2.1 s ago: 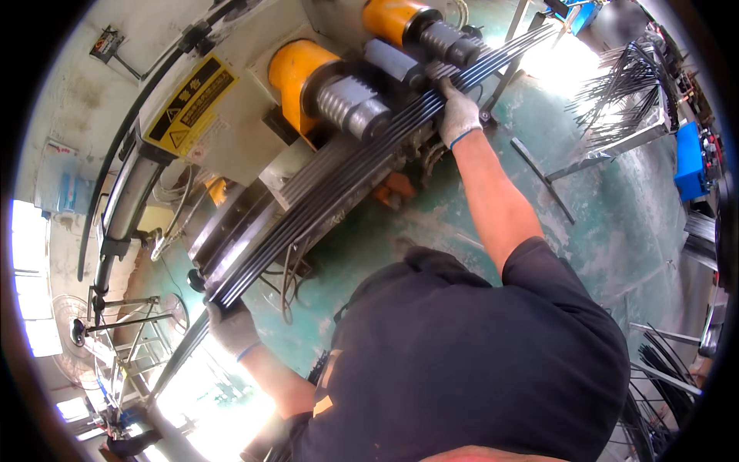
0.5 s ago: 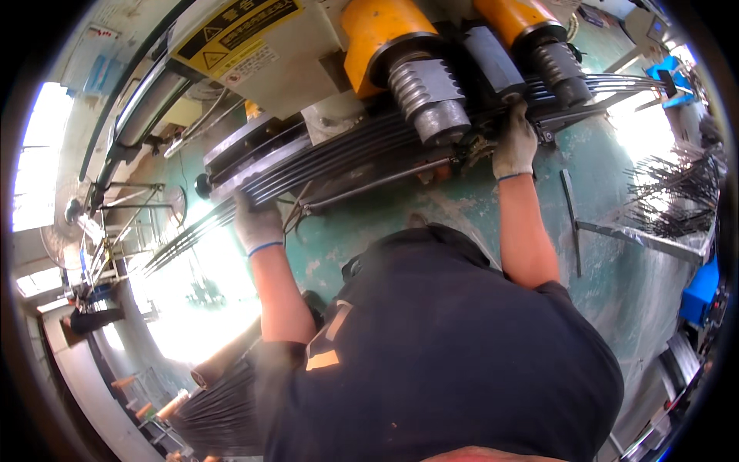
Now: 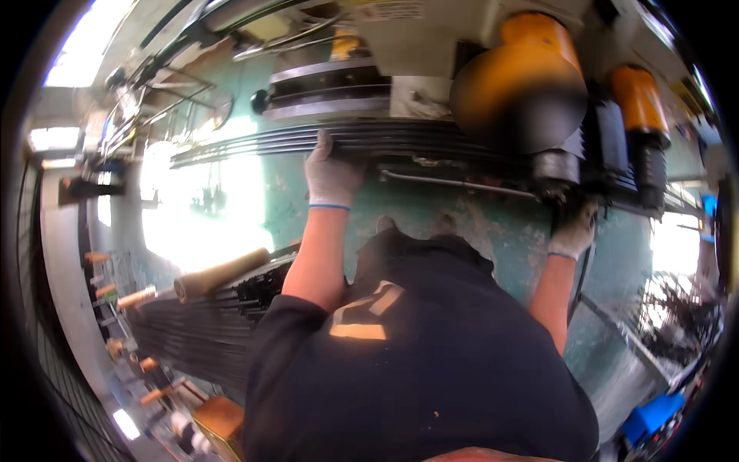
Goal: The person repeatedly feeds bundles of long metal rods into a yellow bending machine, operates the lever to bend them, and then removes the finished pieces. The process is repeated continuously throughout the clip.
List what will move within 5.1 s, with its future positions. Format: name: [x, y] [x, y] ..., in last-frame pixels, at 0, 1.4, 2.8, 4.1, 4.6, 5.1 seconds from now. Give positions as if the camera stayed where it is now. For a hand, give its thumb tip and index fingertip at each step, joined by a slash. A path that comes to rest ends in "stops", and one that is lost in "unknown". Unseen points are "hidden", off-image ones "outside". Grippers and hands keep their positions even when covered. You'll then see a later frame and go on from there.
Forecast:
bundle of long black metal rods: [462, 141] [381, 137] [487, 138] [538, 134] [539, 131] [547, 132]
left hand: [320, 133]/[341, 118] [174, 162]/[179, 152] [341, 175]/[346, 166] [141, 37]/[161, 25] unknown
right hand: [573, 206]/[587, 194] [489, 236]/[485, 241] [513, 257]/[509, 265] [608, 153]/[601, 146] [610, 145]/[611, 138] [614, 149]/[618, 144]

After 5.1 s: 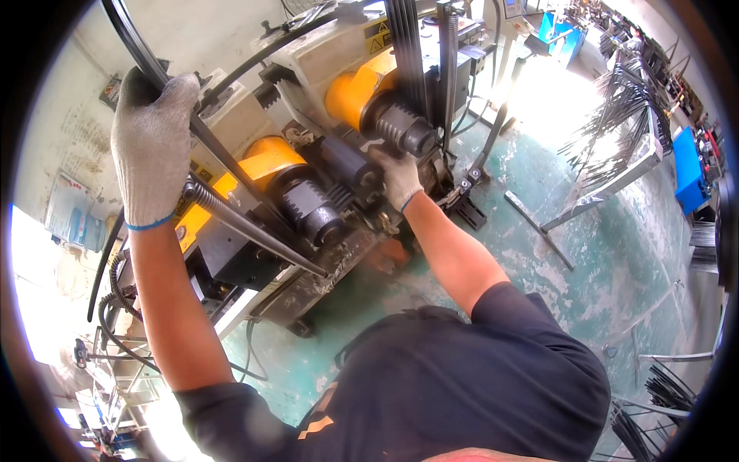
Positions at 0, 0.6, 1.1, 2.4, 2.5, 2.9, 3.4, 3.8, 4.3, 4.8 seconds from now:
bundle of long black metal rods: [346, 194] [344, 196] [342, 195] [340, 211] [341, 211] [337, 210] [525, 231] [649, 199] [643, 136] hidden
left hand: [185, 78]/[175, 90] [187, 77]/[177, 89] [186, 64]/[179, 74] [148, 131]/[156, 132] [150, 129]/[159, 131] [147, 130]/[151, 130] outside/[308, 414] [532, 264]/[535, 254] [570, 225]/[561, 218] [490, 376]/[479, 374]
right hand: [375, 151]/[379, 143] [376, 151]/[380, 145] [372, 154]/[377, 145] [372, 169]/[371, 166] [373, 167]/[372, 164] [372, 164]/[368, 164] [530, 203]/[526, 203] [659, 164]/[660, 168] [635, 134]/[634, 129] [529, 268]/[531, 260]

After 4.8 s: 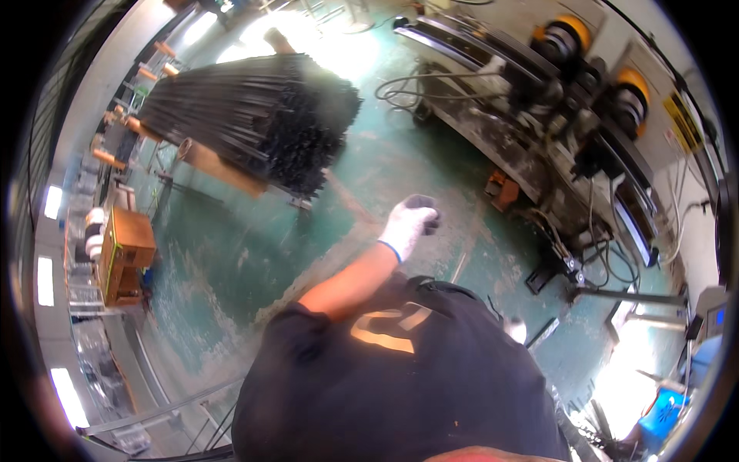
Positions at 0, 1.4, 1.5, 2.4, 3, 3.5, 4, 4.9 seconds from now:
bundle of long black metal rods: hidden [224, 109] [223, 107] [277, 119] [363, 116] [479, 60] [523, 63] [528, 76]
left hand: [431, 211]/[432, 203] [242, 136]/[241, 133] [239, 137]/[238, 135] [254, 104]/[260, 103] [273, 53]/[277, 51] outside [403, 4]/[411, 9] [418, 6]/[430, 13]
right hand: [507, 315]/[513, 321] [266, 99]/[273, 95] [266, 97]/[274, 93] [409, 188]/[426, 179] [588, 268]/[590, 274] [586, 153]/[583, 148] [583, 116]/[592, 115] [596, 123]/[597, 132]

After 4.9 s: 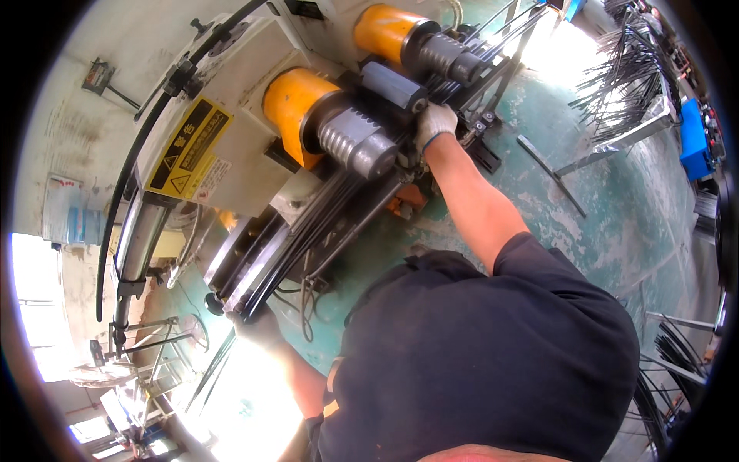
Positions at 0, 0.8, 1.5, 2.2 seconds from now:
left hand: [229, 313]/[238, 298] [250, 285]/[258, 273] [255, 275]/[259, 262] [260, 269]/[269, 254]
right hand: [417, 99]/[421, 99] [420, 102]/[417, 102] [444, 101]/[431, 109] [457, 151]/[453, 155]

